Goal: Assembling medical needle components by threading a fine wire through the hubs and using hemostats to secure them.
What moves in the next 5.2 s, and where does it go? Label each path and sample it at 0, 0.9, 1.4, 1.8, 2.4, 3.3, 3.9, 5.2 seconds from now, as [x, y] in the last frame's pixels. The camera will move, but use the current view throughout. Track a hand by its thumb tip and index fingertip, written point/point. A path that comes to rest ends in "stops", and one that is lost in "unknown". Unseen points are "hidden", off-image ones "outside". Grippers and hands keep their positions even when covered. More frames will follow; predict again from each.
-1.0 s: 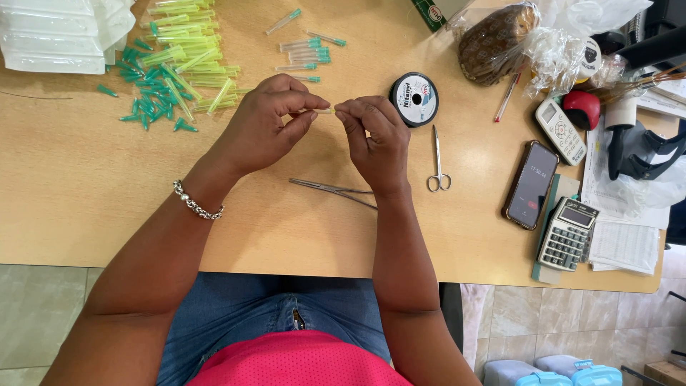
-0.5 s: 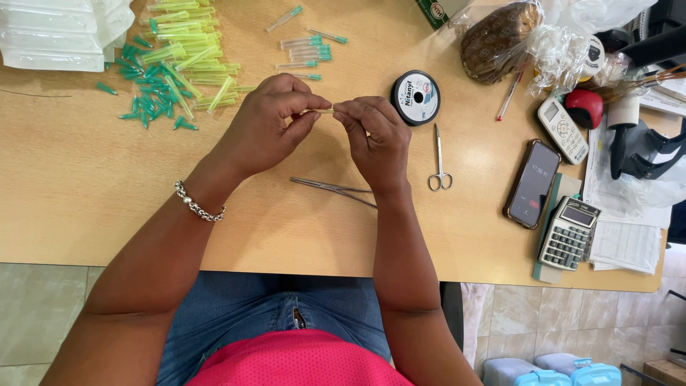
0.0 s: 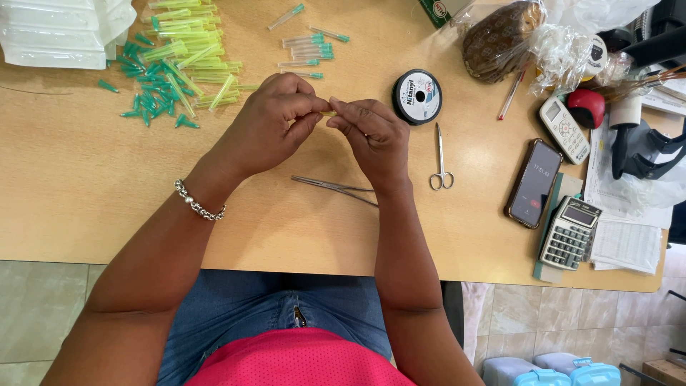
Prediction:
green-hub needle with clear cap: [308, 75] [308, 75] [308, 75] [308, 75] [308, 75] [308, 75] [307, 60] [307, 96]
left hand: [318, 110]/[328, 110] [319, 109]/[329, 104] [326, 122]/[318, 124] [324, 125]/[319, 127] [321, 114]/[333, 113] [237, 49]/[250, 42] [310, 81]/[311, 78] [312, 92]/[302, 89]
right hand: [329, 116]/[331, 105] [331, 118]/[337, 101] [324, 127]/[330, 108] [326, 126]/[330, 116] [330, 113]/[340, 100] [335, 104]/[331, 99] stops

